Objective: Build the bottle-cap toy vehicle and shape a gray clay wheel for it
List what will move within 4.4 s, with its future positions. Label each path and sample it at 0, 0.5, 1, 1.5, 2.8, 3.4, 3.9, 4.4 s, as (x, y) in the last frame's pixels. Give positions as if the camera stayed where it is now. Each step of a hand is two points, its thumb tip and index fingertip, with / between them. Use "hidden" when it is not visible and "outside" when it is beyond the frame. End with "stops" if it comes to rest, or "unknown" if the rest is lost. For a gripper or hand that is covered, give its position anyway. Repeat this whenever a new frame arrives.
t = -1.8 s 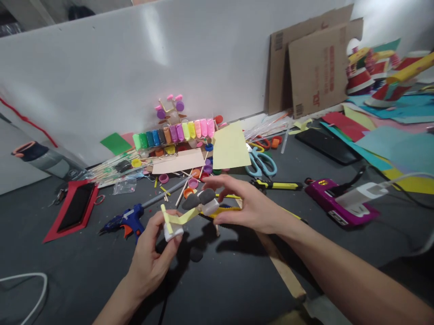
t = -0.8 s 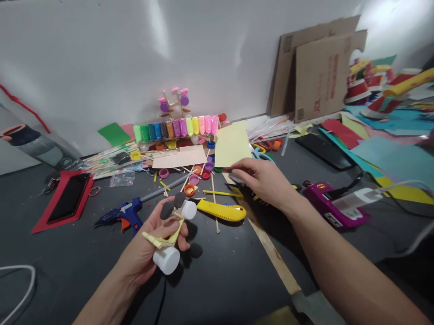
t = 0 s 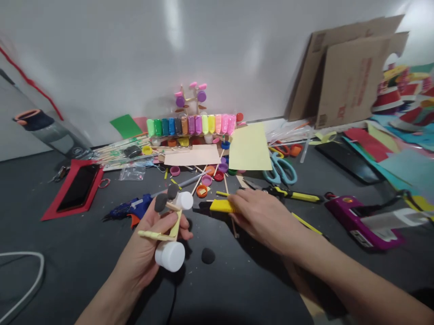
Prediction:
bottle-cap toy vehicle with yellow frame and gray clay seats: (171, 227) (172, 235) (174, 240) stops
yellow utility knife: (221, 207) (240, 206) (229, 215) (230, 220) (232, 216) (234, 215) (234, 217) (237, 215)
left hand: (184, 210)/(176, 207) (183, 217)/(181, 212) (185, 218)/(182, 200) (190, 219)/(183, 201) (194, 219)/(178, 201) stops
right hand: (232, 212)/(232, 210) (247, 208)/(234, 203) (246, 221)/(233, 213) (248, 223)/(234, 214) (251, 224)/(237, 214) (246, 219)/(240, 220) (247, 219)/(242, 222) (254, 223)/(245, 219)

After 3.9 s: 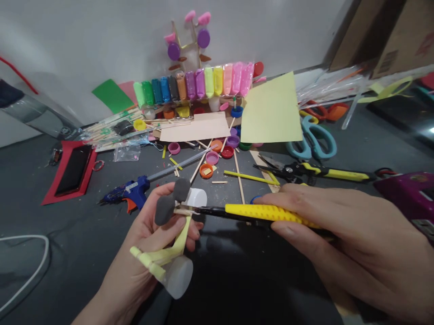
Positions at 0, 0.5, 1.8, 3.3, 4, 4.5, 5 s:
yellow utility knife: (251, 211) (256, 208) (255, 214) (259, 220) (260, 223) (259, 228) (259, 228)
left hand: (194, 210)/(177, 186) (192, 208)/(177, 186) (192, 209)/(176, 186) (193, 214)/(181, 185) (190, 212)/(156, 184) (184, 215)/(152, 190) (195, 208)/(167, 189)
right hand: (274, 217)/(263, 217) (285, 223)/(269, 213) (292, 228)/(269, 204) (297, 231)/(271, 207) (295, 233)/(275, 222) (298, 242)/(270, 222) unknown

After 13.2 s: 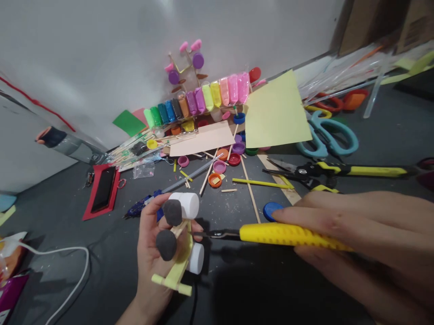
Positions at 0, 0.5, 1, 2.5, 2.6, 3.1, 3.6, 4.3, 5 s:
bottle-cap toy vehicle with yellow frame and gray clay seats: (178, 242) (181, 238) (223, 260) (178, 224) (180, 228) (175, 224) (171, 220) (176, 222) (182, 222)
yellow utility knife: (267, 234) (312, 181) (200, 227) (257, 201) (258, 201) (262, 188) (254, 203) (241, 226) (237, 225)
left hand: (192, 217)/(170, 199) (191, 217)/(184, 211) (235, 233)/(224, 241) (175, 215)/(166, 223) (178, 217)/(168, 225) (173, 216)/(164, 216) (179, 218)/(150, 189) (182, 213)/(152, 201) (190, 219)/(164, 203)
right hand: (307, 234)/(281, 220) (285, 218)/(281, 185) (231, 229)/(227, 230) (255, 198)/(257, 210) (256, 200)/(254, 208) (261, 190)/(257, 193) unknown

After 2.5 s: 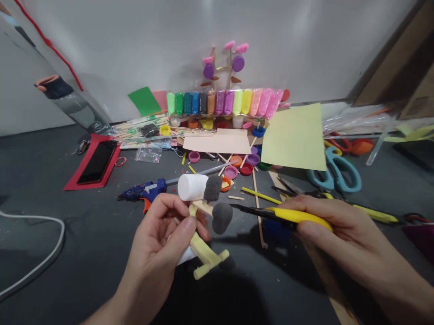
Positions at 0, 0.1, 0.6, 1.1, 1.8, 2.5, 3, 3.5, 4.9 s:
bottle-cap toy vehicle with yellow frame and gray clay seats: (201, 221) (203, 225) (197, 220) (191, 214) (195, 218) (200, 219) (194, 213) (208, 229) (191, 265)
yellow utility knife: (281, 216) (282, 216) (289, 205) (281, 218) (267, 238) (268, 237) hidden hidden (292, 249)
left hand: (200, 211)/(186, 217) (203, 214)/(188, 220) (197, 211)/(183, 208) (201, 215)/(172, 176) (204, 210)/(173, 190) (206, 218)/(187, 195) (202, 209)/(178, 187) (212, 217)/(203, 208) (180, 205)/(218, 224)
right hand: (285, 214)/(275, 225) (284, 216)/(272, 222) (291, 207)/(279, 208) unknown

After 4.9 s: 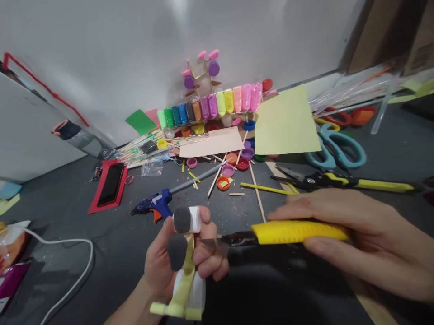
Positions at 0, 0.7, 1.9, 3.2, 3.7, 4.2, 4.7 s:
bottle-cap toy vehicle with yellow frame and gray clay seats: (184, 260) (194, 261) (197, 260) (199, 276) (199, 276) (199, 277) (206, 292)
yellow utility knife: (277, 235) (265, 235) (262, 236) (280, 250) (296, 251) (265, 179) (253, 182)
left hand: (171, 211)/(207, 222) (179, 209)/(213, 222) (184, 211)/(226, 229) (201, 228)/(232, 266) (199, 223)/(235, 257) (200, 224)/(234, 242) (212, 229)/(238, 263)
right hand: (295, 227)/(272, 225) (287, 238)/(263, 231) (279, 240)/(261, 235) (300, 247)/(269, 234) (313, 242)/(286, 236) (275, 185)/(270, 175) (256, 225)/(233, 204)

